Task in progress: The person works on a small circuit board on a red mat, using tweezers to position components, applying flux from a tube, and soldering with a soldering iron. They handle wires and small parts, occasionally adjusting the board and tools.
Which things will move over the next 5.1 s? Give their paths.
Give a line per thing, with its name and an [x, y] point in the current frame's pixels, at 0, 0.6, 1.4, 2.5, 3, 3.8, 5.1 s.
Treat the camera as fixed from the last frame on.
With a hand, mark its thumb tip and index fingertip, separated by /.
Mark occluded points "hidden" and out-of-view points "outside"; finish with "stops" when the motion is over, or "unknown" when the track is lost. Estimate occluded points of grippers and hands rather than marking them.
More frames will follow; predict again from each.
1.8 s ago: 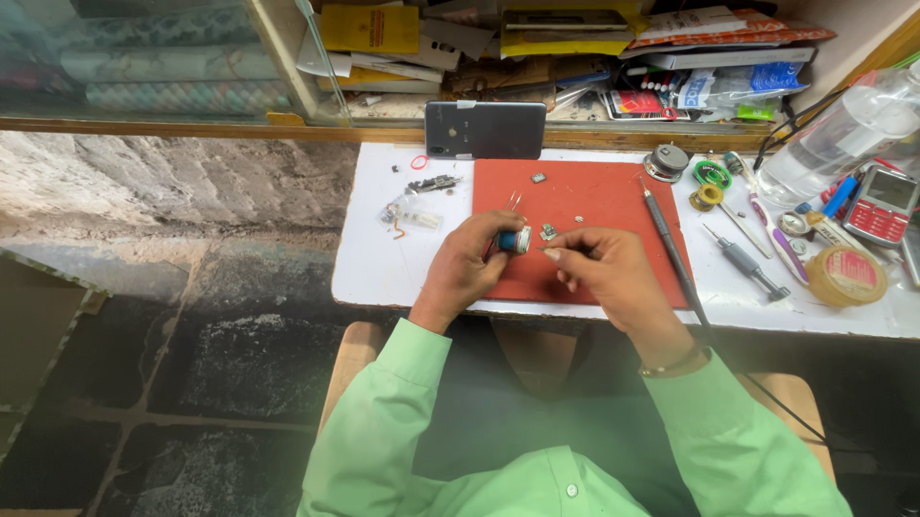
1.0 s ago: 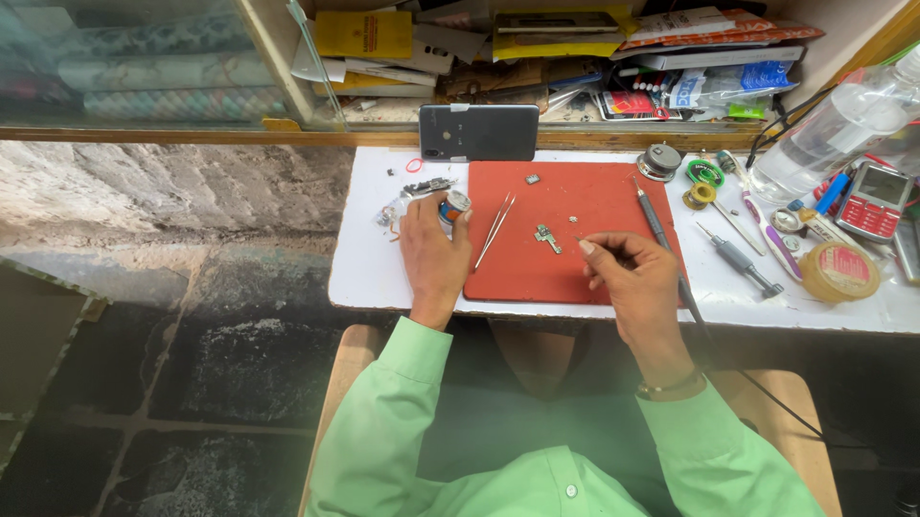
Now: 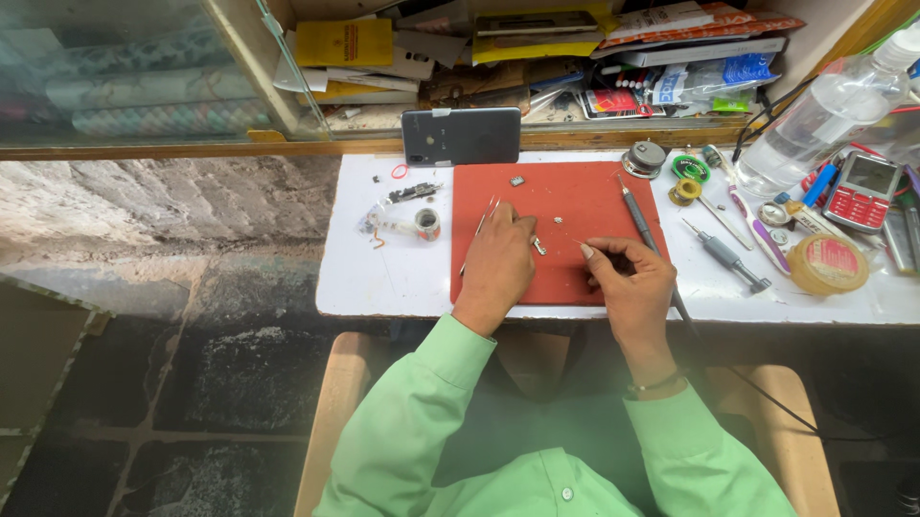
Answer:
small green circuit board: [536, 244] [560, 222] stops
small pointed metal blade: [582, 244] [584, 231] [572, 230] [573, 229] [573, 228] [570, 229] [578, 227]
left hand: [529, 237]/[531, 225] [551, 229]/[550, 225] stops

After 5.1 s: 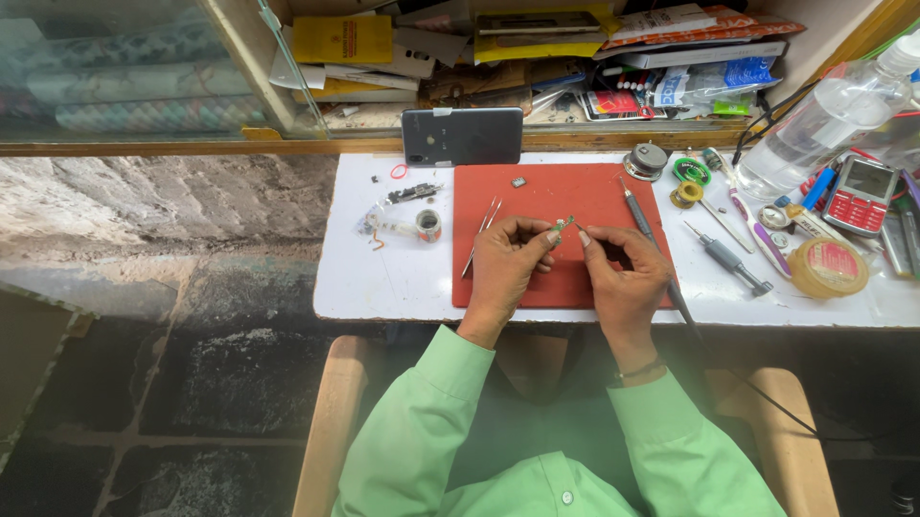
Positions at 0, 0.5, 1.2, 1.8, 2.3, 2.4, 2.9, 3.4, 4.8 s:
small green circuit board: [561, 225] [532, 235] [541, 239] stops
black soldering iron: [651, 240] [651, 240] [653, 239] [741, 250] [759, 261] [768, 258] [708, 232] [691, 244] [621, 308]
left hand: [552, 232]/[550, 229] [524, 227]/[525, 214] [537, 227]/[542, 224] stops
right hand: [587, 236]/[593, 227] [591, 232]/[599, 230] [645, 239]/[665, 238] [762, 254]/[764, 253] [783, 274]/[810, 280] [773, 259]/[804, 258] [691, 212]/[698, 214] [669, 232]/[670, 221] [605, 295]/[612, 289]

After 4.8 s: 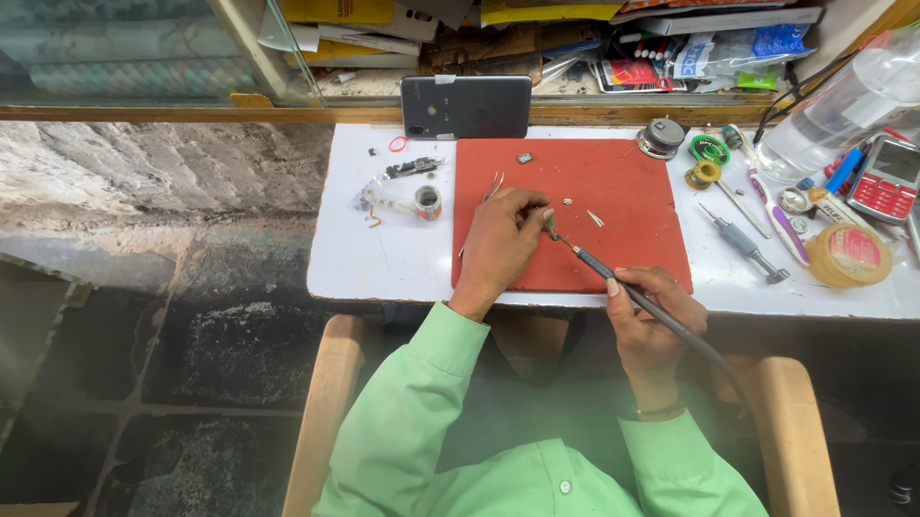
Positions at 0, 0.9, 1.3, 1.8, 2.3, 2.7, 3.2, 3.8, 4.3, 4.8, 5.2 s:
black soldering iron: [634, 294] [632, 297] [631, 297] [631, 296] [631, 296] [631, 297] [632, 296] [630, 299] [630, 298] [633, 298] [670, 293]
right hand: [615, 279]/[622, 272] [605, 278]/[614, 270] [603, 278]/[612, 270] [603, 276]/[612, 270] [603, 278]/[612, 271] [602, 277]/[611, 269] [602, 277]/[611, 269] [602, 279]/[611, 271] [603, 281]/[613, 272] [604, 279]/[613, 271] [646, 274]/[656, 267]

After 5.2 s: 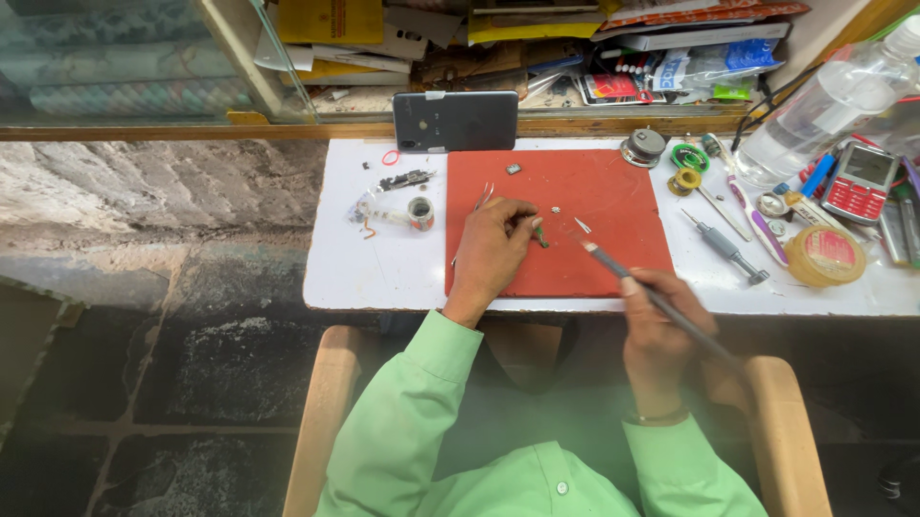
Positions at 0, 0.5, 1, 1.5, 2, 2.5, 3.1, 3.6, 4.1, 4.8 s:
black soldering iron: [653, 296] [691, 215] [660, 235] stops
tiny silver connector: [555, 210] [555, 210] [555, 210] [557, 211] [567, 215] [568, 225] [568, 236] [561, 240] [567, 232] hidden
right hand: [633, 279]/[643, 273] [710, 223]/[693, 213] [688, 222]/[651, 224] [564, 219]/[563, 205] [574, 218]/[567, 221] [589, 230]/[579, 230] [582, 242]/[576, 223] [574, 246]/[575, 229] [580, 240]/[575, 224] [569, 230]/[569, 220]

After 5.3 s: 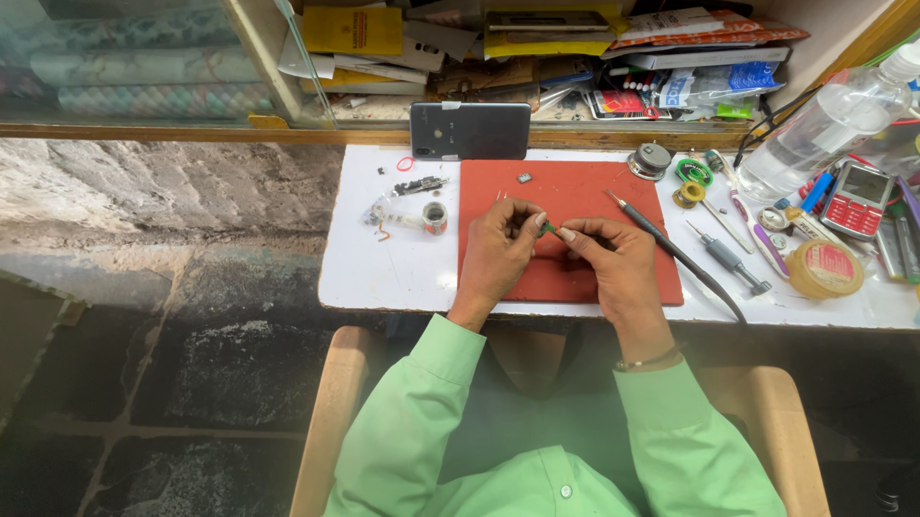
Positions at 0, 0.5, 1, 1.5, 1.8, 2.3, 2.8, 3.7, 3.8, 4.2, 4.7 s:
right hand: [569, 235]/[566, 227] [571, 230]/[570, 214] [570, 234]/[574, 201] [569, 234]/[579, 200] [567, 234]/[572, 204] [566, 232]/[564, 222] [562, 233]/[565, 212] [557, 231]/[577, 188] [557, 231]/[578, 185] [560, 230]/[590, 178] [589, 229]/[618, 183]

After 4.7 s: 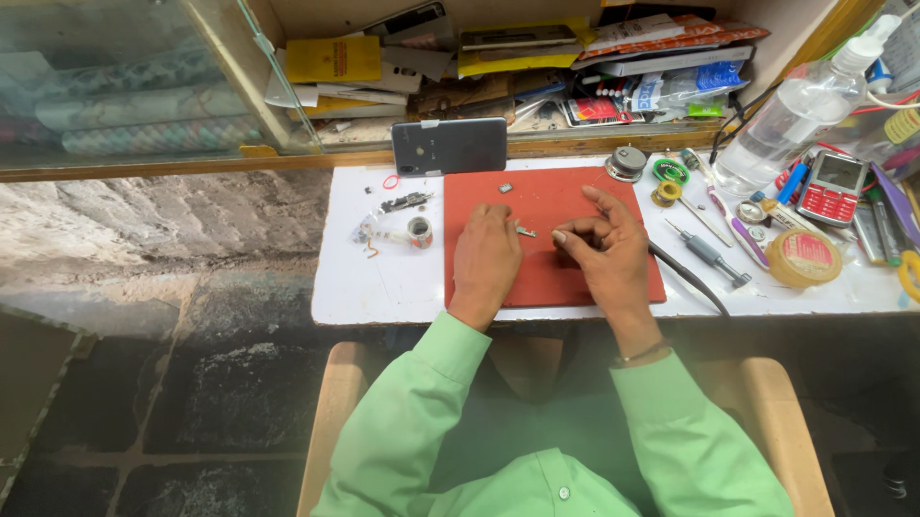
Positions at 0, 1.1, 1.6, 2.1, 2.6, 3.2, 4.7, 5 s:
metal tweezers: [454, 214] [454, 214] [482, 217] [522, 232] [530, 237] [522, 241] [514, 244] [499, 246]
tiny silver connector: hidden hidden hidden hidden [555, 221] [554, 221] [546, 228] [527, 229]
left hand: [515, 218]/[510, 213] [535, 247]/[533, 239] [484, 229]/[474, 226] [527, 239]/[527, 229] [534, 246]/[530, 240] [533, 249]/[535, 238] [528, 248]/[530, 244] [513, 247]/[518, 248]

